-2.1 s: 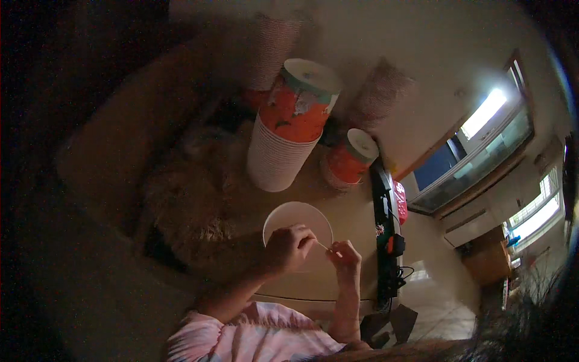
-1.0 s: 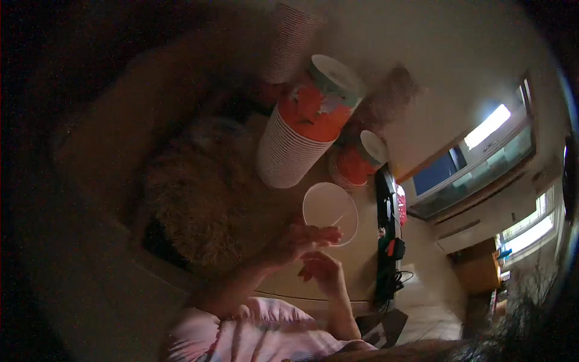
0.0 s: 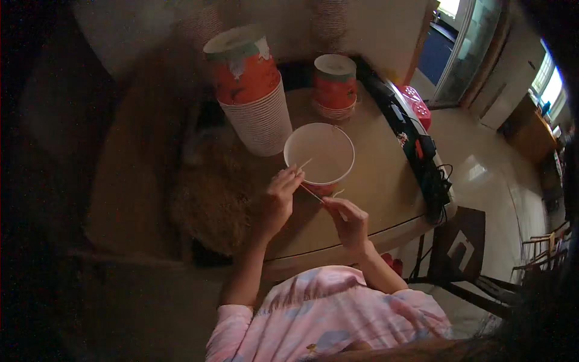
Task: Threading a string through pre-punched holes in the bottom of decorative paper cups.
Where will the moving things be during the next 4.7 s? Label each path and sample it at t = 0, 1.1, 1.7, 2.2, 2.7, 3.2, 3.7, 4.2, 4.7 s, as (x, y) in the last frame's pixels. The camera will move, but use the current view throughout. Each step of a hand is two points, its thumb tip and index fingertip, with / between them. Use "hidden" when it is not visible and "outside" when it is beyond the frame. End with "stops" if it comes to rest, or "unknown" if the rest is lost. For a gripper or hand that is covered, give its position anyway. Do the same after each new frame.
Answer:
orange Halloween paper cup: (319, 158) (308, 164) (316, 156) (318, 156) (316, 157) (315, 156) (314, 157) (314, 157) (318, 153)
piece of twine string: (308, 188) (308, 185) (328, 183) (327, 175) (323, 175) (321, 167) (319, 166) (319, 167) (337, 172)
left hand: (289, 189)/(301, 173) (312, 184)/(312, 180) (329, 186)/(330, 180) (331, 184)/(332, 177) (324, 177)/(326, 174) (324, 181)/(328, 177) (325, 181)/(326, 179) (326, 181)/(328, 178) (330, 171)/(332, 169)
right hand: (330, 210)/(326, 201) (327, 190)/(325, 189) (337, 189)/(338, 185) (338, 190)/(336, 185) (334, 191)/(333, 188) (334, 189)/(332, 188) (333, 189)/(332, 187) (332, 188)/(330, 188) (340, 174)/(342, 171)

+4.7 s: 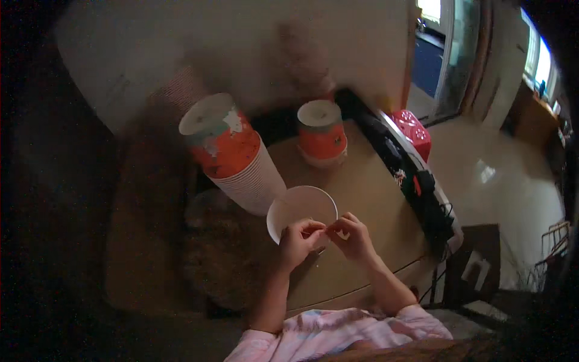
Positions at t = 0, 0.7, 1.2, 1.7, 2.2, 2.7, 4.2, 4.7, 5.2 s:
orange Halloween paper cup: (302, 215) (284, 230) stops
piece of twine string: (324, 232) (334, 230) (342, 227) (332, 226) (335, 229) (332, 229) stops
left hand: (317, 231)/(319, 228) (334, 234)/(330, 234) (337, 232)/(335, 230) (328, 244)/(324, 228) (333, 243)/(326, 238) (324, 243)/(326, 240) (331, 240)/(326, 238) (327, 230)/(329, 236) (322, 227)/(324, 233)
right hand: (327, 233)/(329, 230) (340, 228)/(336, 222) (343, 222)/(347, 223) (339, 220)/(337, 219) (340, 227)/(340, 226) (338, 226)/(338, 226) (336, 230)/(335, 229) (333, 233)/(334, 234) (333, 237)/(328, 232)

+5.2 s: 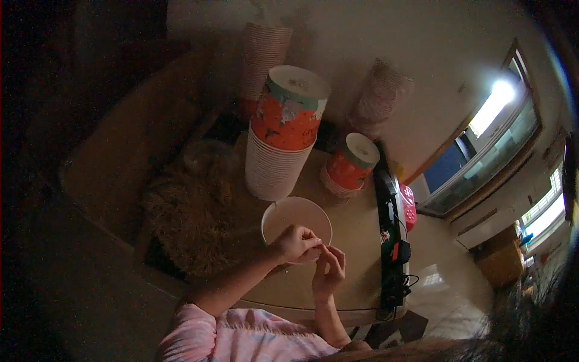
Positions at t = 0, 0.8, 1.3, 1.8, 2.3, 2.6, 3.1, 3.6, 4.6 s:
left hand: (320, 241)/(316, 247) (315, 250)/(313, 244) (316, 253)/(318, 246) (315, 253)/(312, 249) (315, 255)/(311, 250) (313, 251)/(310, 248) (312, 250)/(308, 247) (312, 252)/(308, 249) (314, 247)/(316, 246)
right hand: (323, 254)/(323, 249) (319, 250)/(321, 252) (320, 255)/(320, 255) (320, 256)/(324, 253) (318, 259)/(320, 259) (318, 257)/(320, 254) (320, 257)/(321, 254) (324, 253)/(325, 250) (332, 261)/(335, 258)

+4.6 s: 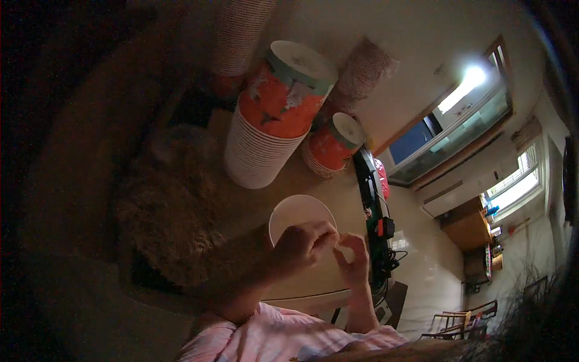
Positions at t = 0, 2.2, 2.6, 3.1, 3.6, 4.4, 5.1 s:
orange Halloween paper cup: (302, 224) (338, 136) stops
orange Halloween paper cup: (287, 91) (287, 91) (287, 91) (287, 91) (287, 91) (283, 92) (351, 143)
left hand: (331, 239)/(331, 237) (275, 216)/(276, 213) (275, 224)/(275, 222) (274, 229)/(273, 226) (266, 188)/(262, 177) (232, 119)/(234, 118) (283, 98)/(284, 89)
right hand: (337, 246)/(340, 243) (311, 261)/(308, 256) (302, 279)/(290, 264) (363, 222)/(365, 210) (341, 187)/(340, 175) (318, 128)/(311, 127) (375, 129)/(370, 120)

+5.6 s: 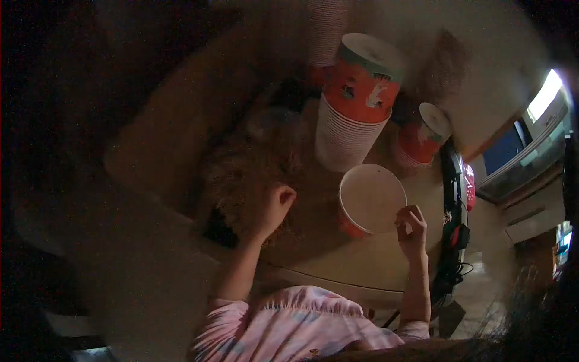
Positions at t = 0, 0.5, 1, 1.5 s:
piece of twine string: hidden (294, 223) (335, 263) (353, 258)
left hand: (294, 197)/(292, 192) (297, 217)/(299, 212) (335, 278)/(332, 276) (343, 279)/(346, 276)
right hand: (401, 221)/(399, 221) (382, 258)/(378, 255) (343, 264)/(334, 266) (363, 258)/(357, 261)

